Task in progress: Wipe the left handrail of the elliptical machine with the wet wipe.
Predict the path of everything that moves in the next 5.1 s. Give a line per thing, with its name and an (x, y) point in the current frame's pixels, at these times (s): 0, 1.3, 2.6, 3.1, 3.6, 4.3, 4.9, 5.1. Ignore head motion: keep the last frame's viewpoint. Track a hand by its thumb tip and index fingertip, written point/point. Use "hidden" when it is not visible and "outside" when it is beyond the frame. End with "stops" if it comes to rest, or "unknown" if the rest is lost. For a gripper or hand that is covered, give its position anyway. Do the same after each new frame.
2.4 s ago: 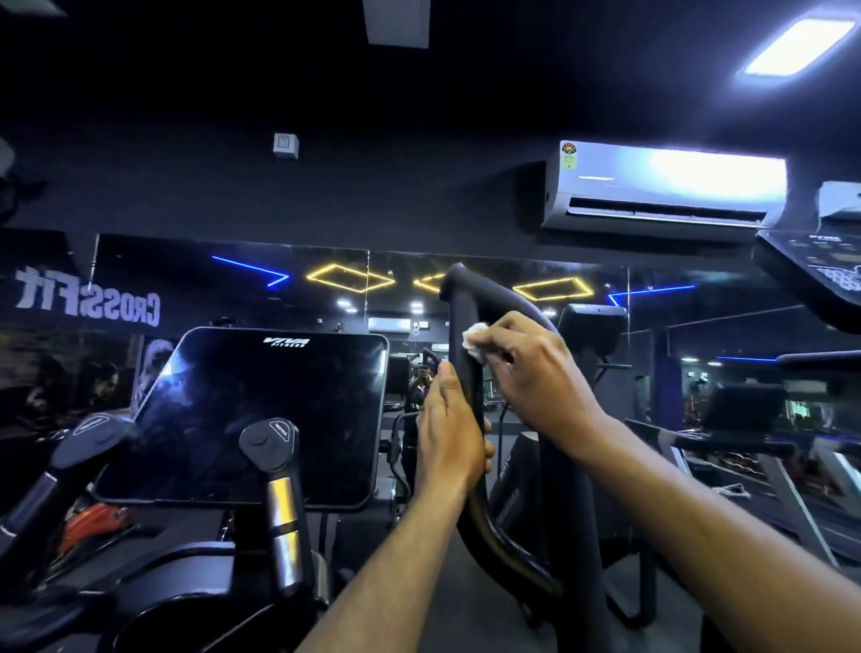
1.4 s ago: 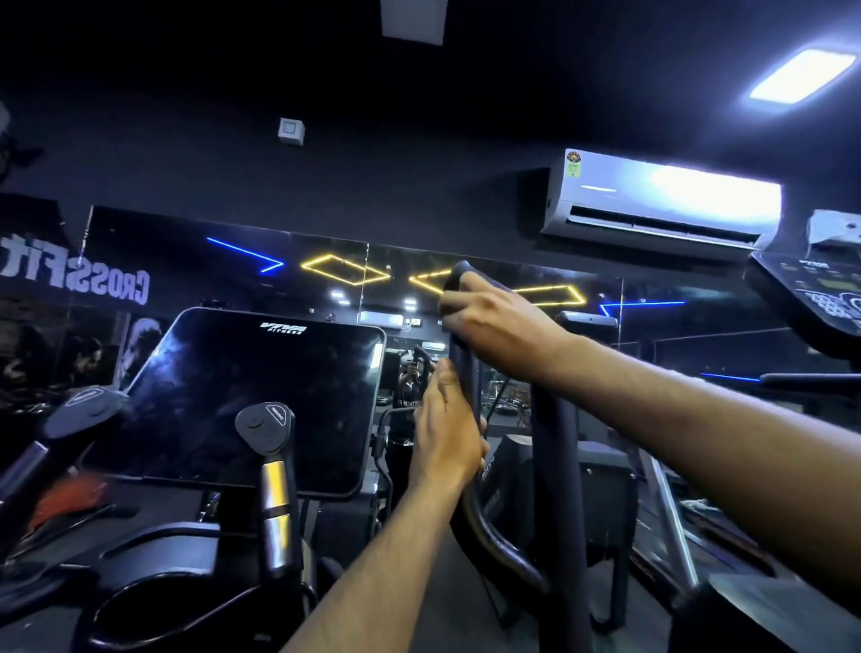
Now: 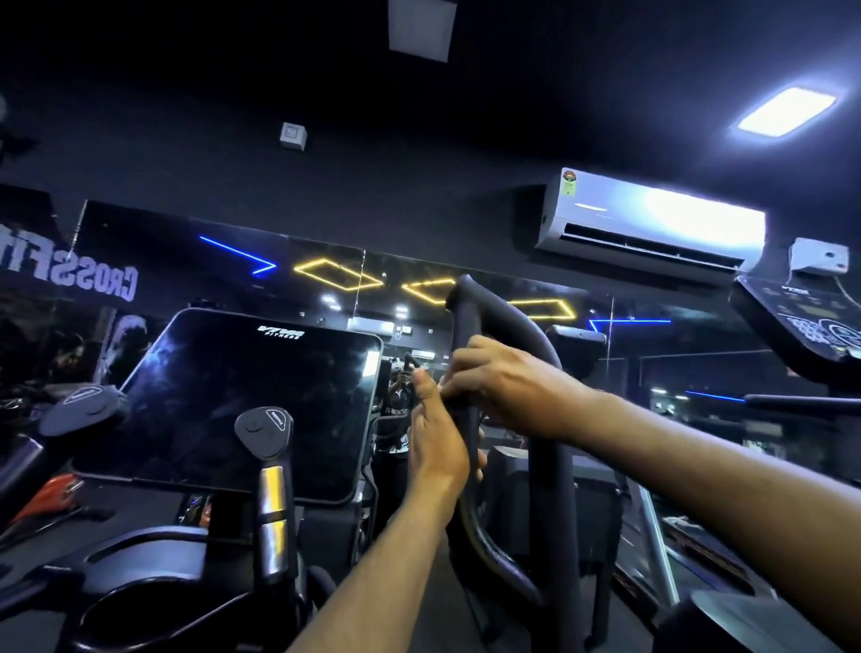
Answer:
white wet wipe: hidden (478, 342) (459, 484) (456, 488) hidden hidden (441, 526) (453, 457)
left hand: (418, 368)/(474, 403) (424, 377)/(474, 412) (426, 447)/(487, 476) (422, 450)/(488, 484) (390, 475)/(482, 481) (389, 484)/(482, 493) (394, 482)/(485, 479) (391, 483)/(484, 484)
right hand: (466, 401)/(449, 402) (488, 341)/(484, 333) (483, 485)/(468, 478) (472, 493)/(459, 485) (452, 464)/(462, 457) (448, 477)/(446, 472) (461, 546)/(465, 540) (460, 452)/(464, 445)

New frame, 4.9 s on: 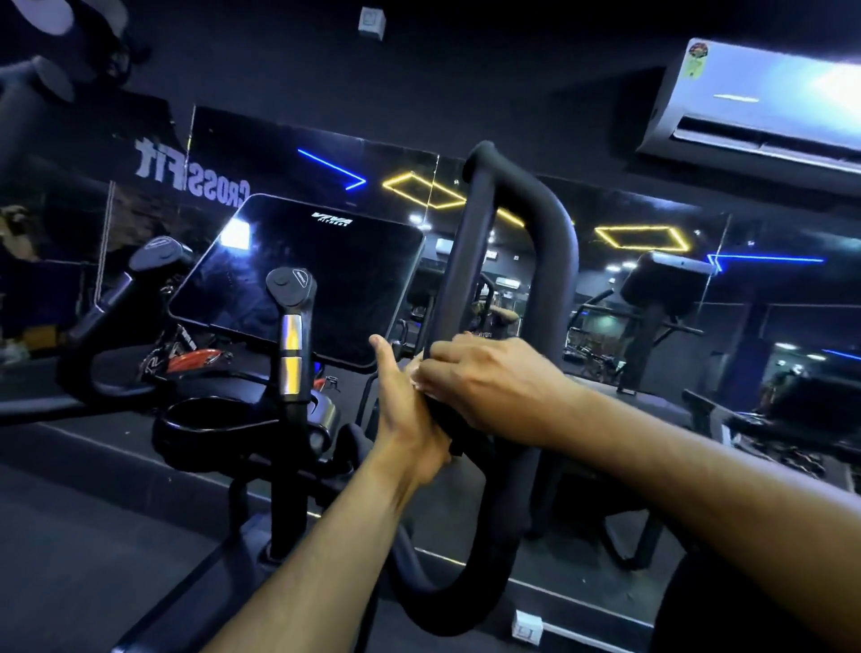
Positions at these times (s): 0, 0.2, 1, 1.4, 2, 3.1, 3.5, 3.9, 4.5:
white wet wipe: (413, 369) (430, 311) (418, 391) (434, 416) (435, 346) (457, 417) (491, 301) (522, 195) (493, 231)
left hand: (380, 331)/(474, 346) (377, 330)/(467, 347) (387, 387)/(462, 381) (381, 391)/(453, 381) (391, 387)/(465, 376) (363, 370)/(436, 369) (362, 388)/(433, 379) (402, 238)/(428, 233) (436, 210)/(465, 210)
right hand: (429, 388)/(434, 386) (432, 303)/(447, 305) (435, 389)/(446, 394) (448, 418)/(457, 409) (450, 356)/(448, 350) (462, 442)/(450, 438) (435, 428)/(445, 443) (533, 187)/(534, 182) (508, 237)/(497, 244)

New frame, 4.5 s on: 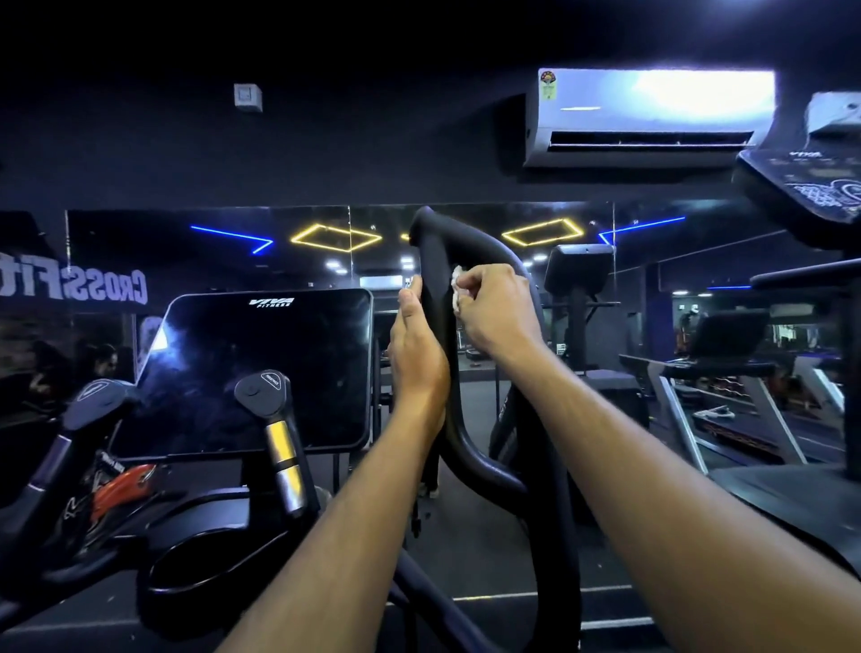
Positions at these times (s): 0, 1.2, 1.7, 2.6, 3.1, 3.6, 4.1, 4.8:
white wet wipe: (457, 287) hidden (459, 265) (500, 349) (505, 428) (507, 441) (448, 343) (488, 430)
left hand: (405, 285)/(424, 273) (426, 315)/(448, 323) (444, 297)/(429, 284) (440, 301)/(424, 287) (438, 302)/(421, 289) (438, 305)/(424, 293) (394, 381)/(440, 370) (388, 444)/(451, 415)
right hand: (473, 290)/(464, 298) (487, 335)/(481, 335) (490, 269)/(488, 273) (490, 346)/(504, 338) (500, 437)/(509, 426) (501, 451)/(512, 443) (456, 355)/(468, 357) (449, 453)/(445, 463)

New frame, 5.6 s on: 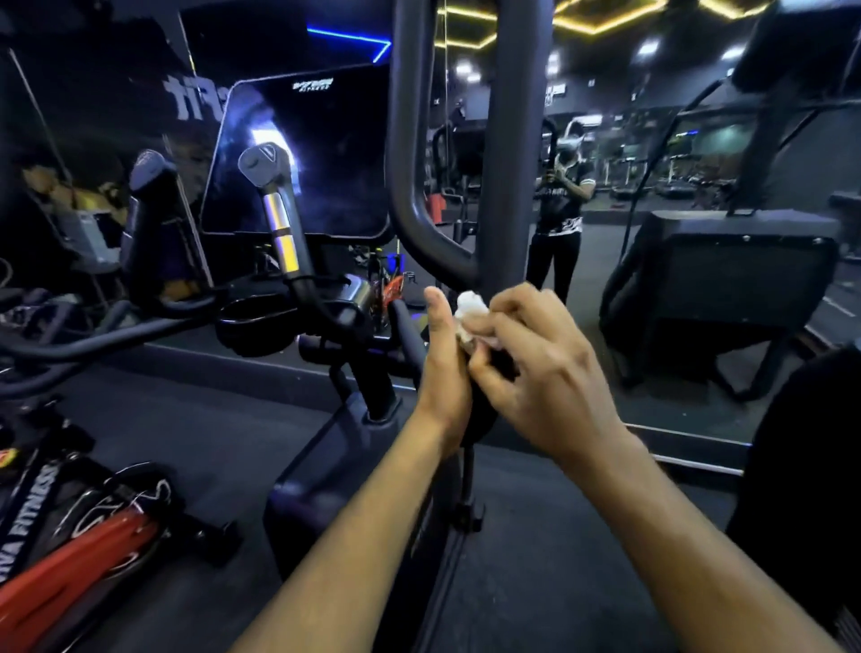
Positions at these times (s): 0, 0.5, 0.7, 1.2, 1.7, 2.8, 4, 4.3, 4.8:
white wet wipe: (471, 315) (492, 318) (489, 314) (499, 347) (499, 373) (451, 362) (475, 453) (483, 452) (467, 448)
left hand: (437, 297)/(506, 332) (485, 295)/(430, 304) (486, 291)/(517, 328) (487, 304)/(480, 347) (448, 350)/(515, 385) (470, 366)/(490, 398) (459, 361)/(495, 384) (451, 368)/(488, 364) (415, 385)/(439, 357)
right hand: (490, 334)/(482, 320) (510, 331)/(509, 317) (493, 333)/(498, 330) (505, 356)/(513, 363) (516, 379)/(514, 376) (462, 347)/(472, 350) (467, 455)/(462, 457) (458, 451)/(458, 438) (488, 442)/(494, 427)

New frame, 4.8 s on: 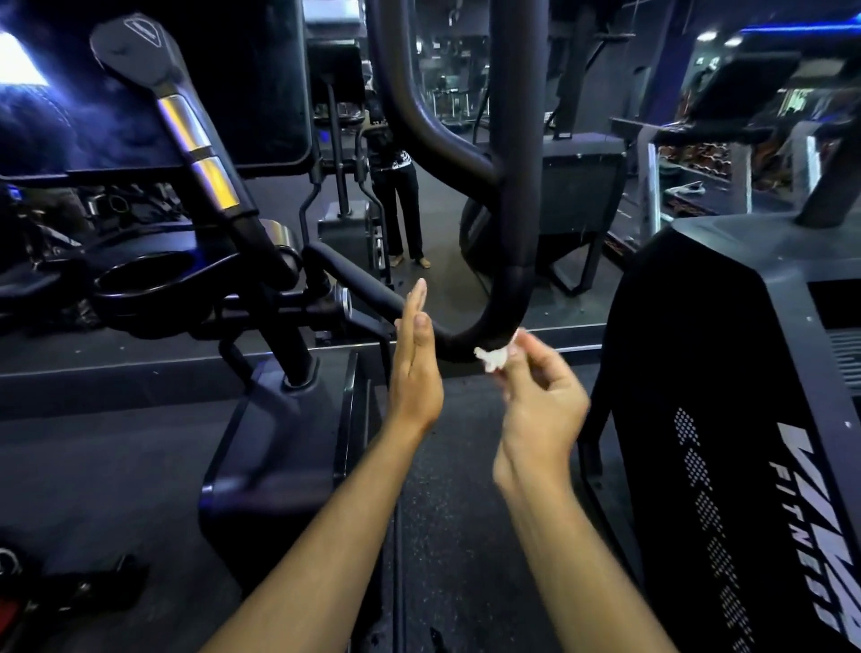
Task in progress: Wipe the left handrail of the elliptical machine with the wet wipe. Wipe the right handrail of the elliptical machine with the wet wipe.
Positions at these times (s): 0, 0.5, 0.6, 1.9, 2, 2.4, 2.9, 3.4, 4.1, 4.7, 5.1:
white wet wipe: (494, 357) hidden hidden (534, 276) (526, 313) (486, 283) (450, 332) (577, 395) (509, 336) (436, 317) (428, 330)
left hand: (421, 312)/(426, 282) (431, 296)/(441, 263) (402, 308)/(411, 277) (466, 281)/(471, 242) (465, 285)/(465, 243) (452, 275)/(433, 244) (462, 302)/(415, 284) (574, 390)/(563, 376) (498, 333)/(502, 327) (424, 312)/(423, 309) (425, 322)/(411, 331)
right hand: (512, 345)/(516, 330) (489, 343)/(470, 330) (503, 331)/(482, 329) (539, 289)/(537, 252) (517, 329)/(502, 304) (524, 253)/(481, 261) (489, 314)/(441, 326) (573, 390)/(568, 385) (510, 336)/(505, 326) (432, 314)/(419, 308) (423, 333)/(408, 317)

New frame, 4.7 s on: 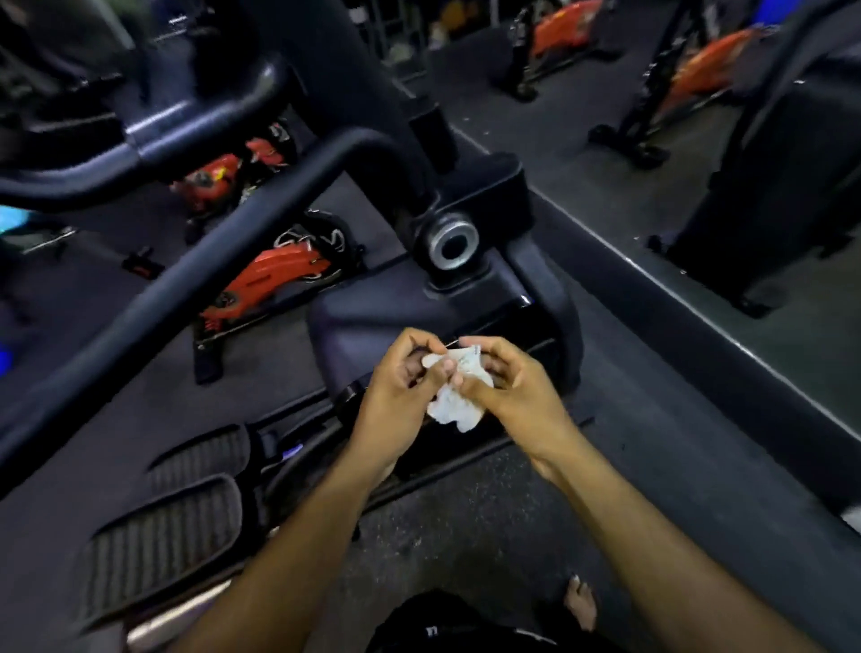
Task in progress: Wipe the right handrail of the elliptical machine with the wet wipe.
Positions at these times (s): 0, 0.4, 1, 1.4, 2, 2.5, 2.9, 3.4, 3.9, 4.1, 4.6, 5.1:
white wet wipe: (459, 388) (367, 397) (344, 433) (171, 229) hidden hidden hidden hidden hidden hidden hidden hidden
left hand: (450, 362)/(445, 357) (358, 385)/(335, 373) (322, 469)/(328, 449) (139, 210)/(85, 184) unknown
right hand: (457, 377)/(458, 348) (368, 390)/(354, 353) (369, 399)/(358, 423) (195, 248)/(73, 107) unknown

